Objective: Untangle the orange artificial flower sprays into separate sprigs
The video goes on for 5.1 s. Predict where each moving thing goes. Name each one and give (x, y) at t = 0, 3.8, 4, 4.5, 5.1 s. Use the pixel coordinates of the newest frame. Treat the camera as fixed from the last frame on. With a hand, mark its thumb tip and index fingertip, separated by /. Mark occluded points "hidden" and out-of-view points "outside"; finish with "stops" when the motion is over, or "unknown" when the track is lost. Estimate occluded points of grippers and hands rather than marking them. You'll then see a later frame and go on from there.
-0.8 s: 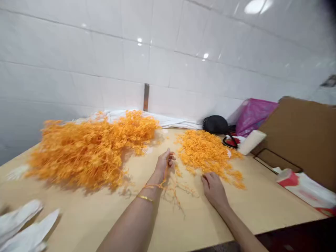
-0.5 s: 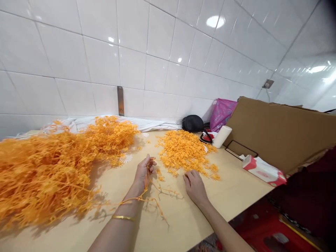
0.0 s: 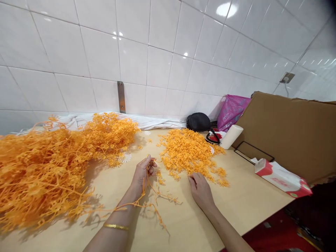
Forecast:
nearly bare orange stem: (150, 195) hidden hidden hidden (199, 219)
left hand: (152, 155)/(155, 160) outside outside/(124, 251) outside outside/(125, 251)

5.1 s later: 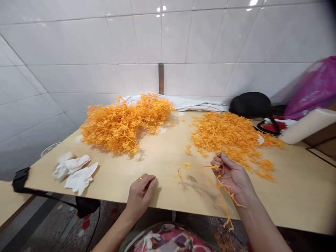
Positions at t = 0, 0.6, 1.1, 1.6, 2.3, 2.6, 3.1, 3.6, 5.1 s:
nearly bare orange stem: (219, 185) (216, 194) (214, 191) (212, 189) (206, 196) (205, 199) (204, 191) (201, 198) hidden
small orange floret: (187, 166) (193, 168) (193, 171) (194, 173) (192, 167) (189, 171) (226, 139) hidden hidden
left hand: (155, 182)/(158, 182) (178, 174)/(178, 165) (189, 177)/(190, 178) (189, 179)/(195, 181) (196, 177)/(194, 185) (194, 175)/(189, 185) (187, 174)/(186, 182) (185, 174)/(187, 177) (96, 126)/(102, 125)
right hand: (220, 153)/(221, 155) (229, 161)/(229, 165) (227, 161)/(226, 164) (213, 165)/(208, 156) (193, 168)/(190, 170) (188, 171)/(186, 173) (222, 141)/(221, 140) (201, 186)/(195, 176) (150, 151)/(147, 155)

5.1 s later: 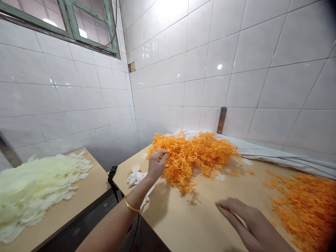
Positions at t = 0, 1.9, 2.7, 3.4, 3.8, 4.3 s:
left hand: (167, 154)/(170, 154) (183, 150)/(183, 148) (175, 142)/(169, 147) (192, 204)/(201, 207) (227, 247)/(236, 244) outside
right hand: (216, 203)/(209, 206) outside outside outside outside outside

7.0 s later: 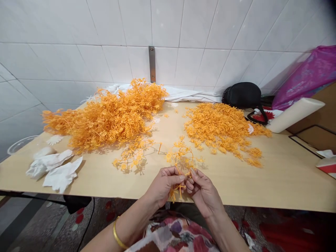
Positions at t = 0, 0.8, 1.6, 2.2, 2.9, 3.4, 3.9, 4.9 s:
branched orange flower spray: (180, 161) (178, 160) (178, 157) (178, 155) (176, 155) (177, 155) (184, 157) (192, 154)
small orange floret: (190, 174) (202, 167) (201, 168) hidden hidden hidden hidden hidden
left hand: (188, 177)/(188, 180) (177, 169)/(178, 171) (169, 156)/(181, 163) (162, 151)/(183, 157) (163, 152)/(182, 156) (163, 151)/(182, 156) (178, 159)/(186, 162) (194, 165)/(198, 163)
right hand: (190, 172)/(192, 178) (203, 171)/(197, 166) (201, 173)/(195, 167) (205, 167)/(203, 164) (192, 182)/(185, 177) (185, 184)/(182, 181) (203, 175)/(200, 176) (209, 161)/(207, 165)

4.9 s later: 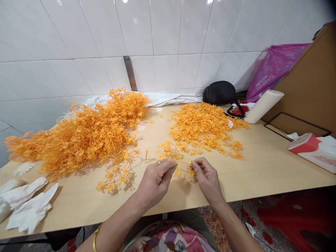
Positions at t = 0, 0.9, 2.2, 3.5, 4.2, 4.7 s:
branched orange flower spray: (176, 160) (161, 142) (158, 141) (156, 142) (158, 144) (158, 150)
left hand: (176, 171)/(181, 168) (157, 131)/(156, 135) (157, 132)/(156, 135) (157, 133)/(155, 136) (158, 134)/(156, 138) (153, 133)/(152, 135)
right hand: (193, 163)/(192, 168) (170, 123)/(166, 126) (159, 131)/(160, 132) (160, 128)/(159, 133) (155, 132)/(156, 136) (163, 125)/(164, 129)

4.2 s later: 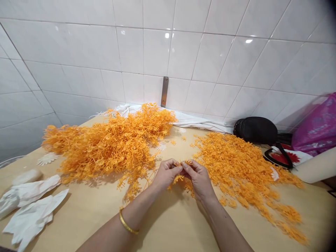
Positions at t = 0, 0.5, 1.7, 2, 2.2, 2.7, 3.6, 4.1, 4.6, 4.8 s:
branched orange flower spray: (184, 179) (184, 188) (184, 194) (183, 190) (183, 188) (180, 176) (183, 183) (184, 192) (183, 177) (183, 175)
spiky orange floret: hidden hidden hidden hidden hidden hidden hidden (190, 223) (201, 213) (201, 213)
left hand: (186, 167)/(181, 169) (181, 163)/(179, 165) (181, 163)/(174, 165) (174, 158)/(169, 160) (171, 156)/(167, 158) (172, 155)/(168, 158) (182, 165)/(180, 168) (187, 170)/(183, 175) (178, 161)/(175, 164) (175, 159)/(173, 161)
right hand: (184, 163)/(182, 167) (195, 157)/(194, 161) (195, 157)/(194, 164) unknown

